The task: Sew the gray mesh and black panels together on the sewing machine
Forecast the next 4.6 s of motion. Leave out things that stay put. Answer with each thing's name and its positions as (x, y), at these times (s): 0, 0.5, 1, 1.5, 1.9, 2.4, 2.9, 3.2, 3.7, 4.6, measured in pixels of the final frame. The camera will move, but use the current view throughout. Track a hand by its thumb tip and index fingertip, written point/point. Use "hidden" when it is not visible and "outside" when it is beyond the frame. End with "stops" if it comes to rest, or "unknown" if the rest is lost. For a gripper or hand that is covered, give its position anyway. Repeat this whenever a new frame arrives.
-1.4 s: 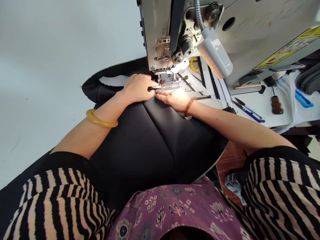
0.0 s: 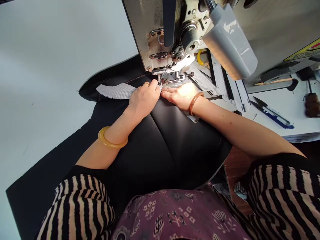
large black panel: (140, 145) (141, 144) (140, 146) (136, 142) (131, 141) (133, 140) (126, 129) (122, 133) (112, 120) (114, 114)
gray mesh strip: (122, 91) (120, 96) (122, 97) (125, 100) (124, 95) (130, 102) (151, 84) (158, 95) (156, 96) (156, 97)
left hand: (155, 91)/(156, 92) (153, 94)/(158, 91) (152, 94)/(157, 91) (153, 95)/(157, 92) (151, 96)/(156, 93) (155, 100)/(157, 98) (157, 98)/(158, 98) (162, 117)/(156, 110) (153, 118)/(158, 111) (154, 117)/(163, 108)
right hand: (166, 96)/(162, 95) (168, 100)/(162, 99) (174, 103)/(160, 99) (167, 101)/(161, 98) (173, 105)/(160, 99) (173, 110)/(161, 108) (170, 106)/(160, 102) (174, 114)/(163, 112) (165, 125)/(164, 123) (168, 123)/(165, 126)

